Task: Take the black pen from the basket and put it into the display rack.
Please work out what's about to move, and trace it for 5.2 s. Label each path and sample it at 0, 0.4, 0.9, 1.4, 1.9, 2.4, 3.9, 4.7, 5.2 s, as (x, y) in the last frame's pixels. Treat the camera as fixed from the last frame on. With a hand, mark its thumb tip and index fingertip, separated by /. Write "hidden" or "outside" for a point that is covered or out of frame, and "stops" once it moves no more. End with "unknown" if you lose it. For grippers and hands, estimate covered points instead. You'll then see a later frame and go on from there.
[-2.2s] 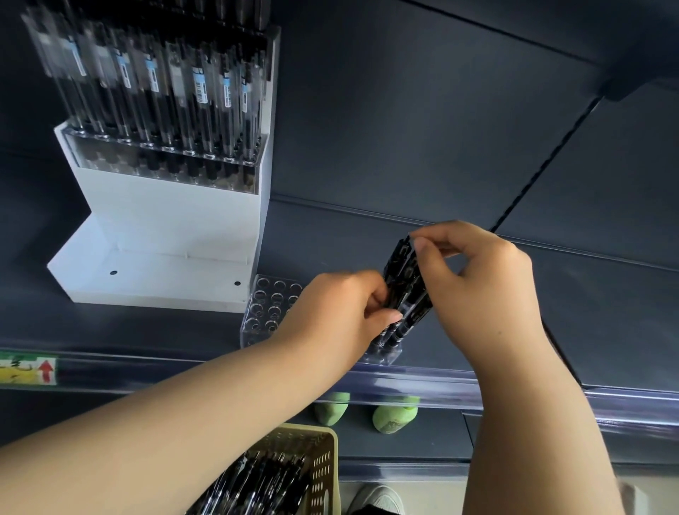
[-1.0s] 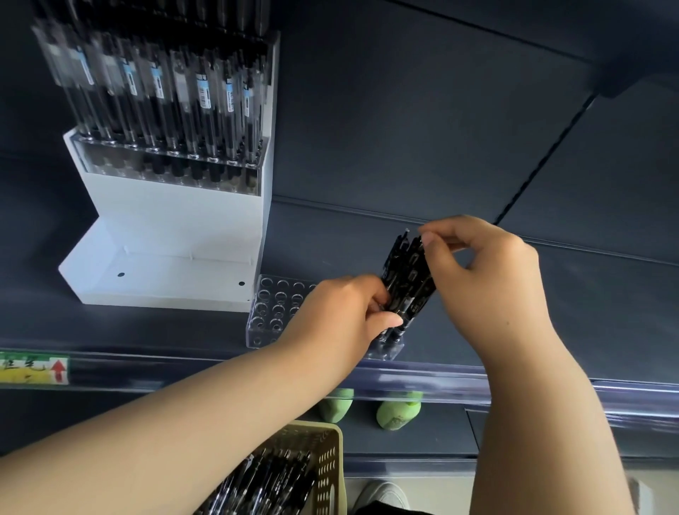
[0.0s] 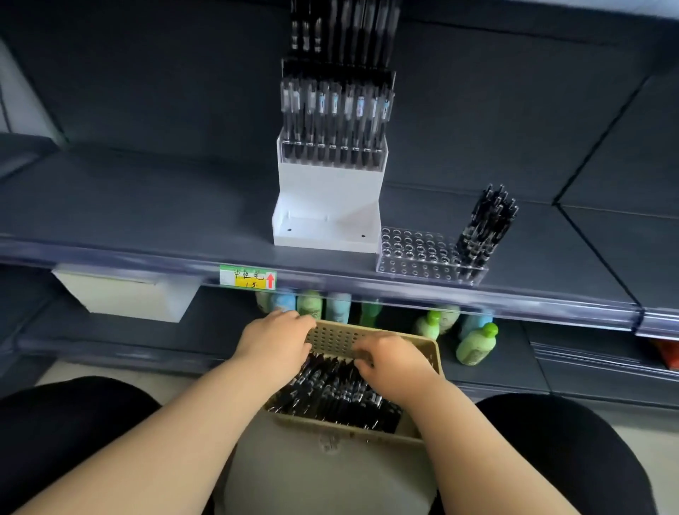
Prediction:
black retractable pen: hidden hidden hidden (329, 354) (385, 270) (429, 182) (447, 177) (454, 184) (472, 197)
black retractable pen: hidden hidden hidden (346, 365) (406, 271) (476, 163) (470, 208) (466, 208) hidden
left hand: (313, 336)/(317, 321) (299, 377)/(303, 375) (312, 387)/(306, 388) (323, 368)/(324, 358) (379, 296)/(381, 281) (430, 205)/(434, 188) (454, 195)/(453, 181) (458, 202)/(458, 188) (470, 215)/(477, 198)
right hand: (356, 355)/(348, 346) (340, 388)/(334, 390) (320, 399)/(321, 405) (336, 379)/(338, 376) (390, 280)/(402, 280) (466, 163)/(487, 152) (478, 175)/(479, 171) (482, 183)/(477, 179) (494, 184)/(485, 179)

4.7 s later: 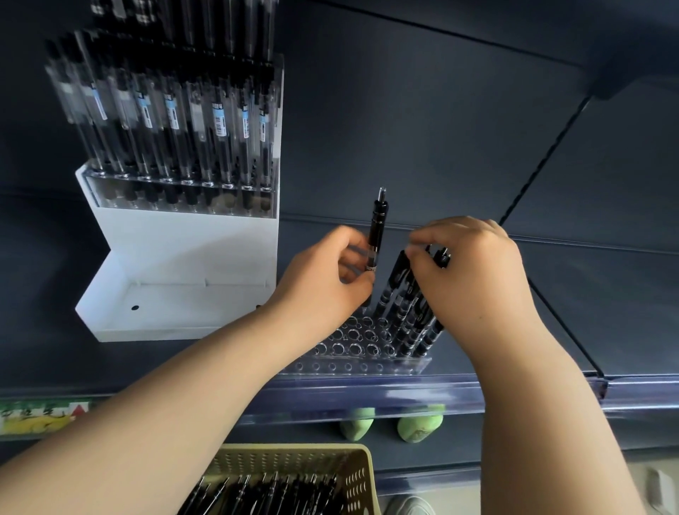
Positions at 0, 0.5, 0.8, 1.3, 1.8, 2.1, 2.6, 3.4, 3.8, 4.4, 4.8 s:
black retractable pen: (375, 246) (402, 263) (403, 273) (396, 284) (394, 284) (399, 287) (398, 284) hidden hidden hidden hidden
left hand: (383, 271)/(380, 255) (401, 286)/(409, 269) (402, 297)/(405, 285) (403, 297)/(398, 292) (398, 293)/(391, 286) (399, 294)/(393, 289) (395, 293)/(390, 287) (309, 317)/(311, 313) (151, 510)/(166, 483) outside outside/(246, 512)
right hand: (416, 245)/(407, 236) (431, 246)/(418, 237) (438, 243)/(426, 237) (441, 243)/(426, 238) (441, 244)/(428, 238) (442, 243)/(427, 244) (441, 244)/(425, 245) (335, 326)/(318, 304) (239, 499)/(230, 467) outside outside

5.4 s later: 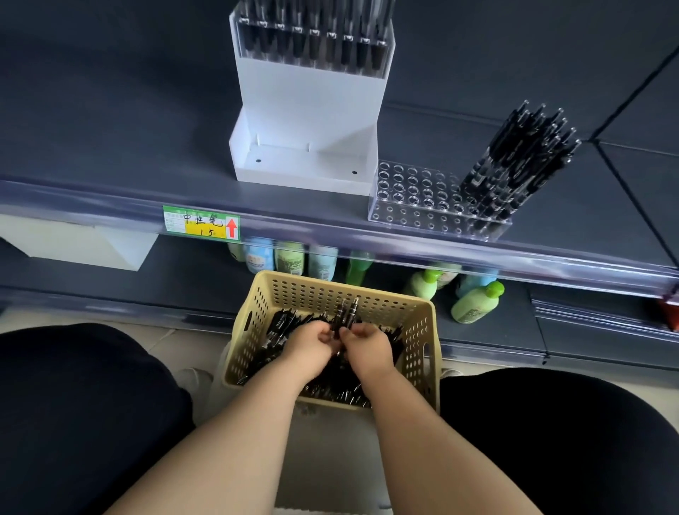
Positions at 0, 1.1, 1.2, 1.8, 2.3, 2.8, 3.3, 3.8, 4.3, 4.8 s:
black retractable pen: (335, 328) (415, 178) (436, 151) (495, 102) (490, 106) (491, 120) (514, 126) (512, 145) (503, 156) hidden
black retractable pen: (348, 324) (509, 144) (545, 102) (547, 113) (520, 139) hidden hidden hidden hidden hidden
left hand: (340, 342)/(335, 340) (432, 165)/(435, 124) (451, 136)/(460, 101) (507, 100)/(523, 64) (503, 100)/(516, 69) (503, 116)/(517, 86) (522, 131)/(551, 89) (517, 160)/(541, 126) (511, 173)/(511, 155) (443, 179)/(455, 151)
right hand: (340, 329)/(347, 330) (532, 119)/(566, 70) (576, 68)/(608, 12) (564, 88)/(568, 50) (539, 113)/(539, 80) (532, 113)/(521, 108) (547, 104)/(542, 97) (551, 104)/(541, 99) (546, 107)/(536, 102) (521, 130)/(511, 112)

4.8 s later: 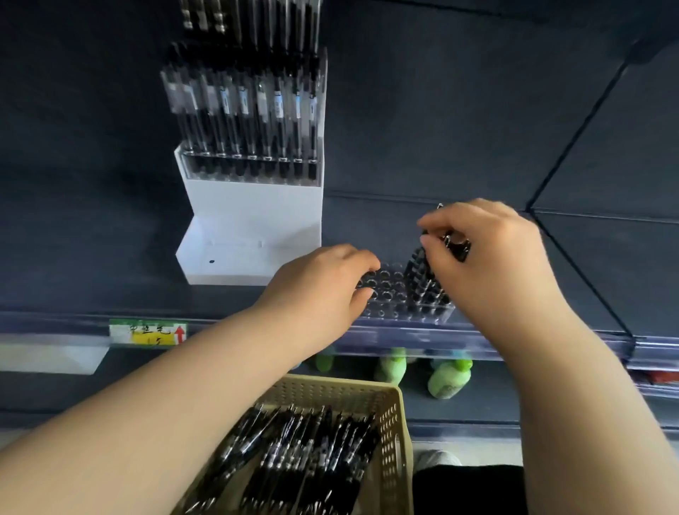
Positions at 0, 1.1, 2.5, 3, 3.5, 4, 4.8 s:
black retractable pen: hidden hidden (289, 390) (344, 240) (390, 182) (387, 200) (386, 207)
black retractable pen: hidden hidden (310, 397) (387, 246) (417, 196) (417, 210) (409, 225)
left hand: (374, 280)/(384, 252) (254, 461)/(270, 445) (295, 390)/(295, 374) (357, 227)/(350, 214) (412, 174)/(408, 163) (407, 191)/(400, 186) (404, 200)/(400, 190)
right hand: (431, 237)/(421, 222) (316, 457)/(317, 450) (300, 386)/(306, 402) (406, 211)/(418, 189) (421, 167)/(420, 161) (423, 182)/(424, 167) (441, 195)/(419, 188)

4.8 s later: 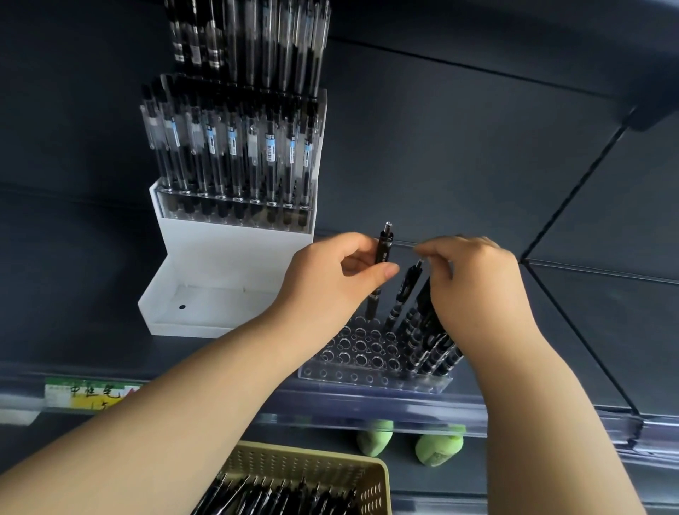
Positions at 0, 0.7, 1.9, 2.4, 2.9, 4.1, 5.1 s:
black retractable pen: (379, 272) (411, 300) hidden hidden hidden hidden hidden
black retractable pen: hidden hidden hidden hidden hidden (264, 502) (304, 319)
black retractable pen: hidden hidden hidden hidden hidden (278, 505) (392, 280)
left hand: (399, 265)/(396, 255) (429, 298)/(419, 274) (353, 329)/(355, 311) outside/(232, 478) outside outside (318, 309)/(315, 287)
right hand: (439, 258)/(415, 248) (462, 258)/(435, 244) (417, 323)/(374, 299) outside/(254, 509) outside outside (423, 219)/(418, 220)

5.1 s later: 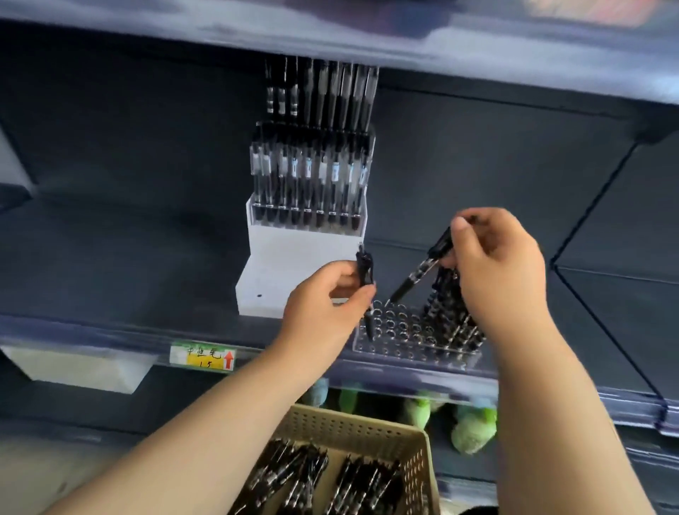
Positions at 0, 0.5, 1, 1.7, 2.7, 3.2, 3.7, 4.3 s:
black retractable pen: (366, 291) (405, 285) (400, 283) (403, 279) (408, 280) (425, 289) (442, 310) (441, 316)
black retractable pen: (431, 261) (456, 282) (461, 287) (458, 283) (455, 293) hidden hidden hidden
left hand: (376, 284)/(374, 268) (410, 285)/(415, 267) (402, 281)/(406, 257) (405, 278)/(408, 254) (413, 277)/(413, 255) (429, 288)/(436, 265) (444, 312)/(446, 288) (446, 316)/(436, 314)
right hand: (453, 217)/(449, 218) (457, 249)/(450, 244) (473, 256)/(454, 244) (472, 252)/(452, 241) (462, 266)/(456, 270) (452, 268)/(449, 269) (473, 246)/(462, 248) (463, 252)/(451, 256)

